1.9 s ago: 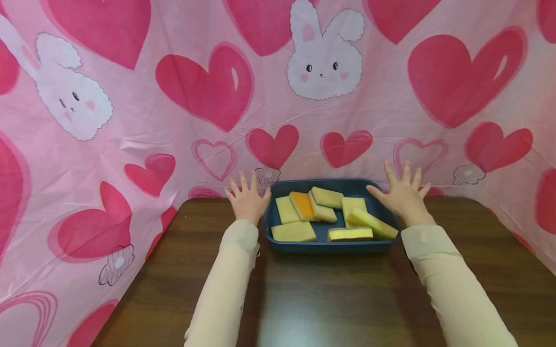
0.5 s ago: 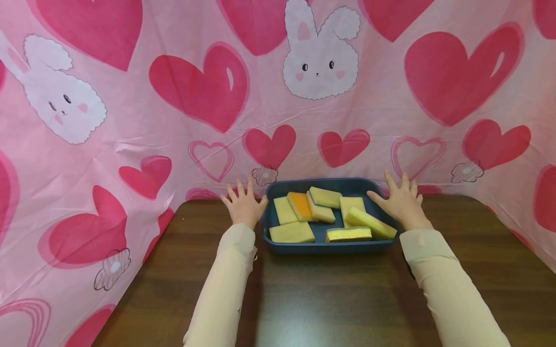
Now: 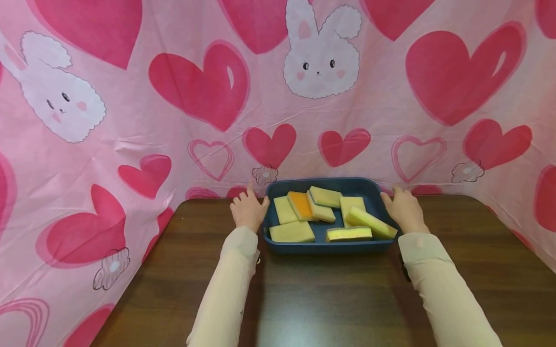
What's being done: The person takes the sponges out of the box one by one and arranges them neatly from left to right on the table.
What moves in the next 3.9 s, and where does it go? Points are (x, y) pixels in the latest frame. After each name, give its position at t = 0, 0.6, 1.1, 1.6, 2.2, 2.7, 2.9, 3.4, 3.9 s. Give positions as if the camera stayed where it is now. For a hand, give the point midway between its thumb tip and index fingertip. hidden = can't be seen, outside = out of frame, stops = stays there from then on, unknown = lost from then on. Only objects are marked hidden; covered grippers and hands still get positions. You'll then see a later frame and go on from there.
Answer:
blue plastic tray: (329, 215) (331, 216) (331, 219) (331, 223) (331, 229) (330, 232) stops
bright yellow sponge: (373, 223) (372, 224) (373, 229) (374, 235) (375, 240) (376, 246) (377, 249) stops
pale yellow wavy-edged sponge: (349, 234) (350, 234) (349, 240) (349, 247) (350, 252) (351, 258) stops
yellow sponge with green scouring pad: (352, 208) (352, 208) (353, 211) (354, 216) (354, 221) (355, 225) stops
left hand: (258, 194) (265, 211) (263, 219) (262, 223) (261, 228) (259, 232) (259, 235) stops
right hand: (391, 192) (393, 209) (394, 222) (392, 225) (395, 228) (397, 233) (398, 235) stops

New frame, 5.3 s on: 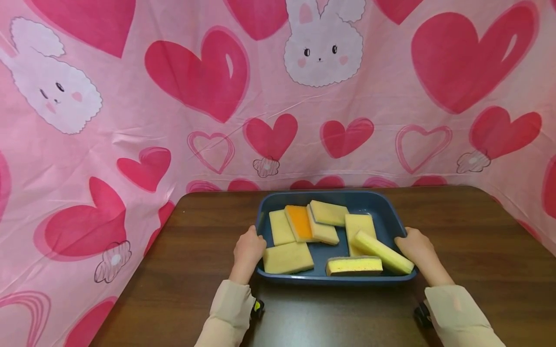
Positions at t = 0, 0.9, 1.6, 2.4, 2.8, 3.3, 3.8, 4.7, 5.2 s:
blue plastic tray: (333, 237) (333, 242) (334, 247) stops
bright yellow sponge: (382, 253) (384, 260) (386, 266) stops
pale yellow wavy-edged sponge: (354, 266) (355, 273) (355, 280) stops
yellow sponge with green scouring pad: (360, 229) (360, 235) (360, 239) stops
left hand: (257, 235) (255, 239) (254, 245) (253, 250) stops
right hand: (404, 239) (405, 246) (406, 248) (406, 250) (406, 250) (406, 250) (411, 249) (394, 282) (399, 287)

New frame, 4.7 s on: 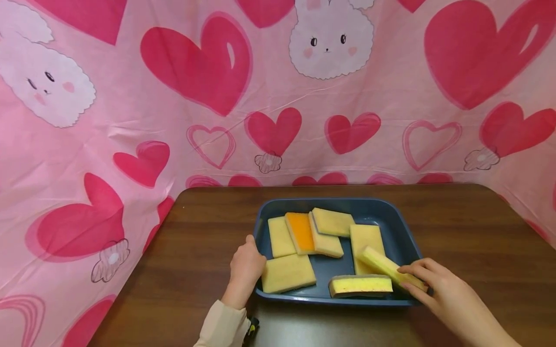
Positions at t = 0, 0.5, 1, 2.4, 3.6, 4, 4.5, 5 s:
bright yellow sponge: (393, 270) (392, 268) (392, 267) (414, 202) (408, 207) stops
right hand: (402, 286) (406, 290) (410, 288) (444, 218) (431, 217) (433, 220) (435, 221) (441, 223)

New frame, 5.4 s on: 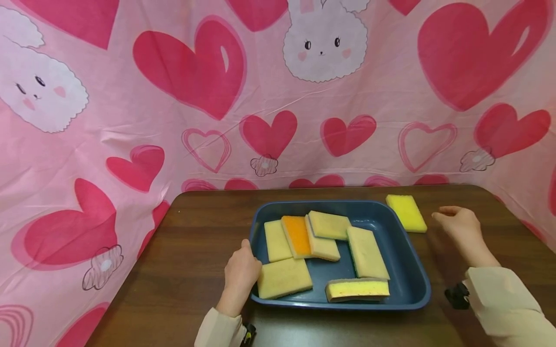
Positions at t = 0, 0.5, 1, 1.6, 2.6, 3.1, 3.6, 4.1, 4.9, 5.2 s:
pale yellow wavy-edged sponge: (357, 289) (357, 289) (357, 289) (357, 289) (356, 286) (360, 273) (378, 232) (402, 201) (433, 191) (439, 200)
right hand: (442, 214) (407, 222) (381, 273) (377, 295) (377, 286) (386, 272) (407, 239) (434, 212) (459, 205) (465, 212)

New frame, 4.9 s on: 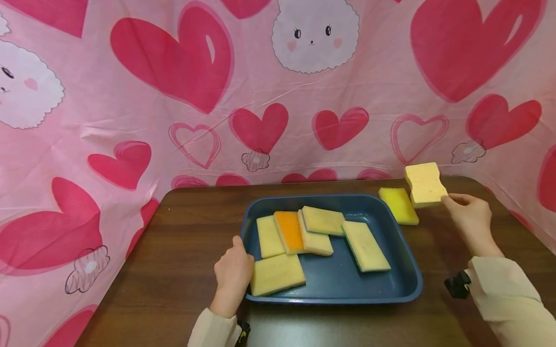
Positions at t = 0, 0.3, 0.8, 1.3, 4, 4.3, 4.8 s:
pale yellow wavy-edged sponge: (426, 184) (431, 193) (428, 200) (427, 203) stops
right hand: (451, 198) (457, 204) (456, 211) (455, 214) (452, 215) (454, 200) (412, 195)

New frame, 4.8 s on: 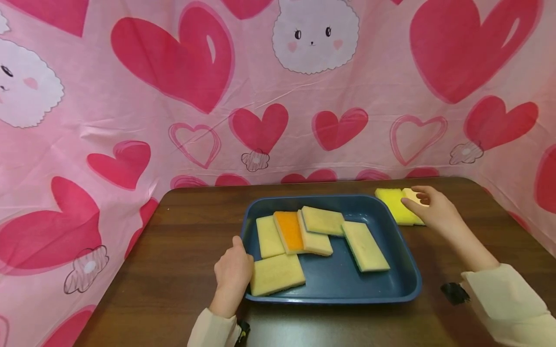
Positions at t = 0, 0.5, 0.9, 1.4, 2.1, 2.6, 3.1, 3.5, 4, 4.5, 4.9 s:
yellow sponge with green scouring pad: (365, 246) (365, 246) (365, 246) (361, 243) (360, 244) (363, 243) (365, 241) (365, 238) (367, 235) (378, 229) (393, 223)
right hand: (411, 195) (374, 224) (365, 242) (360, 254) (363, 262) (370, 260) (373, 255) (375, 254) (379, 251) (393, 244) (412, 237)

